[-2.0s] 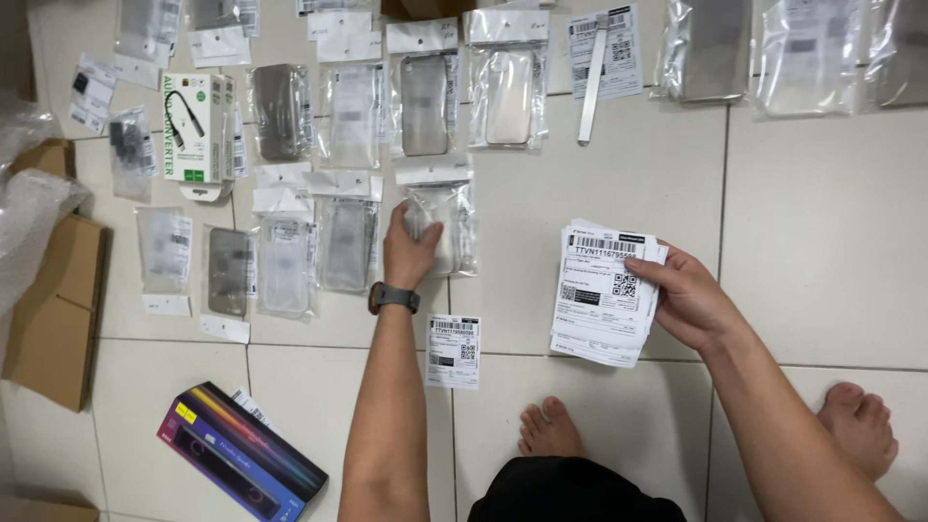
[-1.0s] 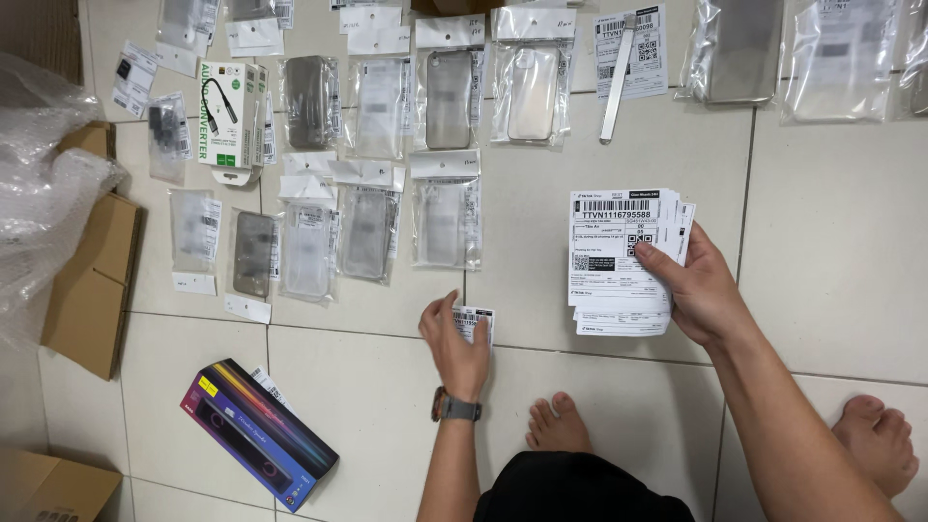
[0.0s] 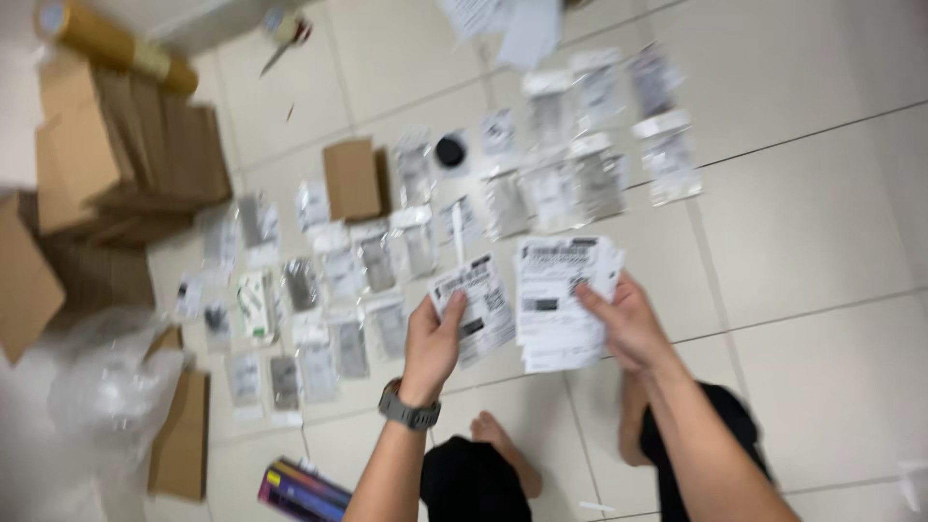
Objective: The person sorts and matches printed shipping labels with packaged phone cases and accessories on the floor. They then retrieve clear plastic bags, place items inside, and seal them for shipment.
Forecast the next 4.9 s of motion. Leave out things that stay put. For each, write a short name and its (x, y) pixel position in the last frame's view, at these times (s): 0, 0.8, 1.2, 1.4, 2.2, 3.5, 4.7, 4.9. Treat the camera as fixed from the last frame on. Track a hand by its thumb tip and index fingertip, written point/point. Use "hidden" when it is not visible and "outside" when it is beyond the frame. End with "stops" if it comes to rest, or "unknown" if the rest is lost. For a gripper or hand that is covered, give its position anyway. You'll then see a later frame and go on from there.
stack of shipping labels: (564, 302) hidden hidden hidden outside outside outside outside
left hand: (464, 297)/(474, 293) outside unknown

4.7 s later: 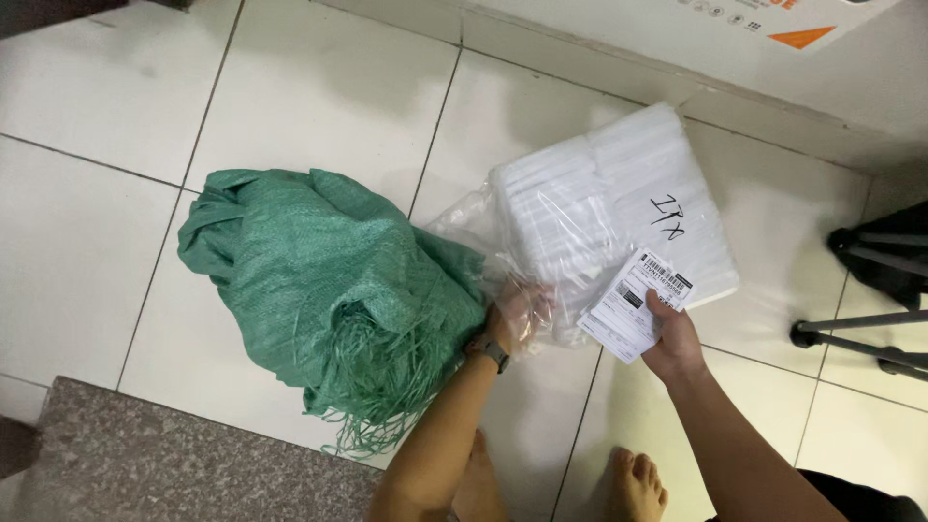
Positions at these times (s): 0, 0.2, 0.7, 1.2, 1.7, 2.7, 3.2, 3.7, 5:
stack of shipping labels: (635, 303) (638, 305) (640, 304) (625, 304) (599, 311) (598, 301) (591, 291) (702, 384) hidden
large plastic bag of white-wrapped cases: (602, 220) (604, 220) (604, 222) (603, 220) (604, 223) (603, 224) (623, 211) (623, 211) hidden
frosted phone case: hidden hidden hidden hidden hidden (527, 295) (448, 305) (698, 366) hidden
left hand: (539, 282)/(542, 277) (536, 280)/(535, 275) (553, 288)/(551, 283) (544, 289)/(541, 283) (535, 322)/(543, 305) (527, 299)/(517, 279) (403, 332)/(416, 328) (638, 412)/(614, 390) unknown
right hand: (653, 293)/(642, 283) (654, 292)/(645, 282) (656, 293)/(647, 282) (641, 293)/(626, 285) (616, 298)/(602, 293) (618, 291)/(606, 285) (609, 281)/(598, 269) (750, 369)/(770, 329) unknown

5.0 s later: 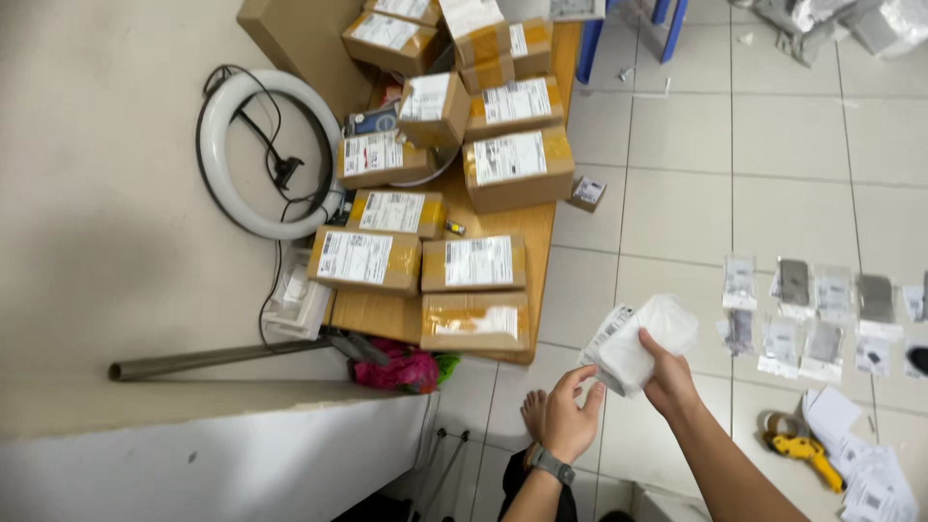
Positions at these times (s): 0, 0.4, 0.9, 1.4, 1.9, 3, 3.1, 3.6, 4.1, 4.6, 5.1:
stack of shipping labels: (609, 341) (655, 288) (682, 236) (729, 247) (751, 237) (750, 208) (748, 207) (749, 212) (745, 189) (715, 205) (686, 219)
frosted phone case: (648, 342) (699, 272) (707, 209) (749, 211) (778, 209) (783, 183) (782, 180) (782, 184) (783, 162) (726, 205) (732, 199)
wooden drawer: hidden (537, 344) (587, 309) (639, 273) (633, 214) stops
clear plastic bag with white header: hidden hidden hidden hidden hidden (606, 246) (595, 253) (579, 266) (611, 276) (694, 183) (679, 202)
sheet of round dot stickers: hidden hidden hidden (589, 231) (589, 231) (652, 196) (645, 194) (628, 180) stops
left hand: (605, 386)/(599, 368) (551, 270)/(550, 273) (520, 316)/(520, 303) (732, 292)/(730, 289) (576, 260)/(550, 259) (590, 267)/(578, 267) (577, 276)/(572, 281) (570, 269)/(567, 273) (567, 281)/(571, 270) (704, 196)/(680, 183) (693, 189)/(657, 186)
right hand: (646, 333)/(640, 328) (689, 261)/(682, 267) (699, 204)/(697, 213) (737, 210)/(732, 219) (767, 207)/(762, 217) (772, 183)/(765, 184) (772, 180)/(763, 181) (773, 185)/(765, 187) (771, 166)/(761, 163) (721, 208)/(708, 216) (731, 181)/(710, 201)

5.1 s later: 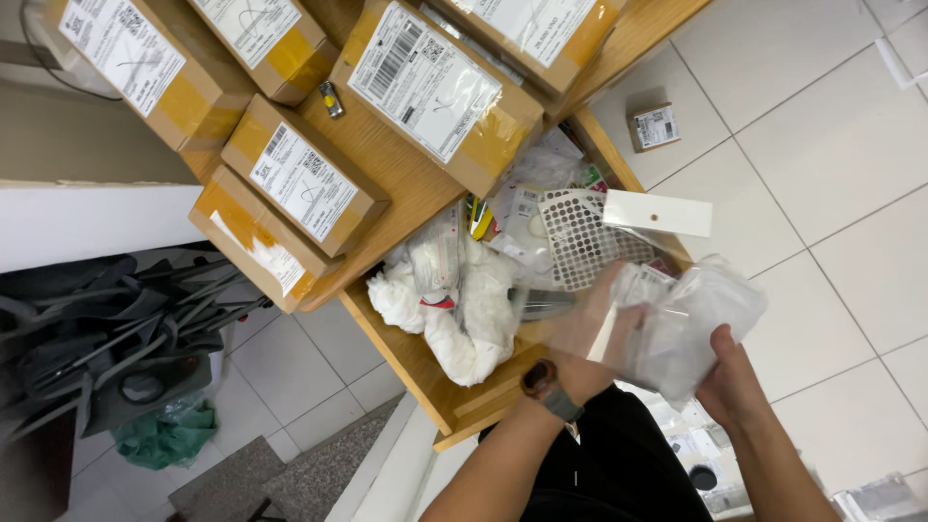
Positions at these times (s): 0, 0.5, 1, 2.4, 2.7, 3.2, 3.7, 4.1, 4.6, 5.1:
stack of shipping labels: (638, 297) (674, 300) (694, 314) (714, 298) (724, 289) hidden hidden hidden hidden hidden
frosted phone case: (696, 331) (730, 335) (748, 329) (770, 320) (772, 319) (786, 321) (784, 299) (717, 276) (886, 285) outside
wooden drawer: (508, 316) (508, 316) (508, 316) (508, 316) (508, 316) (508, 316) (508, 316) (474, 236) (589, 64) hidden
clear plastic bag with white header: (638, 290) (714, 308) (730, 292) (780, 268) (777, 263) (791, 269) (806, 247) (723, 233) (893, 239) outside
clear plastic bag with white header: hidden hidden (668, 336) (696, 327) (705, 319) (731, 314) (723, 303) (634, 290) (790, 252) outside
sheet of round dot stickers: (592, 238) (592, 238) (592, 238) (605, 251) (622, 251) (584, 249) (584, 249) (584, 249) hidden hidden
white crumpled bundle: (450, 310) (450, 310) (450, 310) (464, 275) (481, 272) (437, 293) (437, 265) (437, 265) hidden hidden
left hand: (640, 313)/(623, 265) (667, 353)/(666, 304) (637, 305)/(617, 251) (538, 268)/(530, 217) (572, 247)/(566, 200) (489, 279)/(457, 238) (601, 413)/(594, 389) (521, 286)/(495, 260) (660, 220)/(649, 203) outside
right hand: (713, 322)/(688, 302) (714, 332)/(708, 312) (723, 325)/(727, 302) (750, 316)/(747, 295) (754, 308)/(748, 293) (786, 309)/(771, 294) (767, 295)/(746, 287) (714, 267)/(698, 254) (906, 267)/(885, 265) outside

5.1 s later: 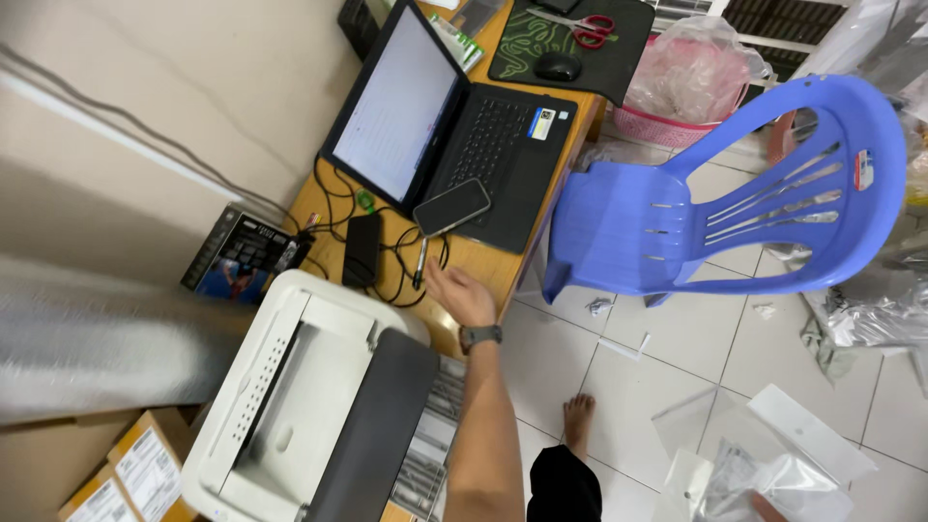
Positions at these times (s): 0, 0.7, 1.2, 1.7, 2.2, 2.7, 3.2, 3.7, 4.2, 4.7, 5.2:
frosted phone case: (761, 490) (807, 503) outside outside (864, 441) (812, 412) (815, 433) (819, 455) (795, 491) (815, 473) (819, 482)
clear plastic bag with white header: (768, 449) (822, 460) (920, 516) (907, 500) (875, 429) (822, 405) (816, 417) stops
clear plastic bag with white header: (696, 490) (777, 458) (907, 516) (924, 505) outside (850, 425) (825, 455) (853, 453) stops
black marker pen: (420, 262) (375, 284) (483, 322) (619, 369) (703, 384) (769, 395) (823, 404) (878, 462) (788, 459) (794, 443) (795, 443)
thin translucent plastic sleeve: hidden hidden hidden hidden hidden hidden hidden (830, 458) (819, 500) outside (796, 511)
left hand: (454, 270)/(436, 259) (389, 273)/(373, 276) (446, 313)/(432, 313) (660, 400)/(650, 387) (883, 442)/(867, 414) (830, 421)/(830, 408) (824, 433)/(832, 404) (871, 458)/(871, 454) (798, 481)/(792, 481) (807, 467)/(807, 468) (806, 455)/(800, 465)
right hand: (732, 470)/(740, 467) (820, 482)/(817, 483) outside (927, 520)/(891, 511) (903, 437)/(874, 429) (871, 440)/(852, 446) (814, 484)/(828, 492) (799, 467)/(819, 476) outside outside/(858, 511) (832, 503)/(831, 496)

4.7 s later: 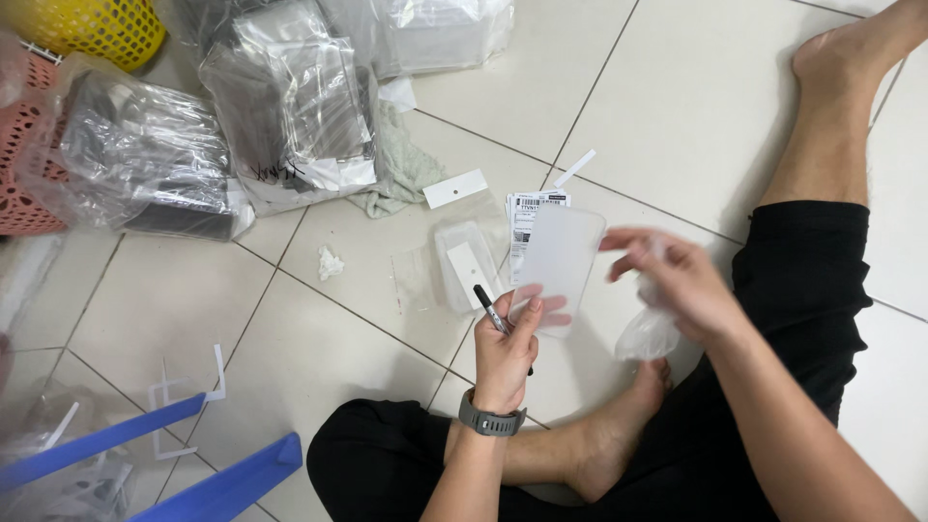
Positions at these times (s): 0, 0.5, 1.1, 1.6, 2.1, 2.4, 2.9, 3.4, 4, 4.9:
frosted phone case: (558, 268) (576, 258) (610, 244) stops
frosted phone case: (467, 265) (467, 265) (467, 265) (467, 265) (467, 265) (462, 269) (420, 292) (565, 356) (590, 310) (600, 264)
clear plastic bag with white header: (464, 278) (464, 278) (473, 288) (523, 349) (548, 333) (545, 355) (531, 383) stops
black marker pen: (493, 313) (498, 303) (418, 278) (504, 327) (502, 337) (428, 289) (376, 293) (489, 319) (533, 326) (503, 269)
thin translucent plastic sleeve: (648, 322) (628, 329) (648, 297) (613, 337) (617, 339) (619, 360) (581, 344) (595, 401) (678, 287) (642, 342)
left hand: (539, 301)/(545, 290) (521, 289)/(544, 294) (430, 266)/(429, 274) (522, 336)/(522, 340) (529, 374)/(523, 343) (456, 287)/(437, 288) (384, 287)/(381, 294) (510, 312)/(507, 293) (570, 342)/(570, 334) (532, 272)/(523, 270)
right hand: (635, 242)/(616, 233) (608, 266)/(596, 257) (627, 255)/(636, 237) (582, 272)/(568, 266) (596, 284)/(594, 259) (570, 309)/(574, 289) (547, 302)/(545, 296) (571, 275)/(521, 287) (763, 212)/(726, 247) (622, 274)/(620, 265)

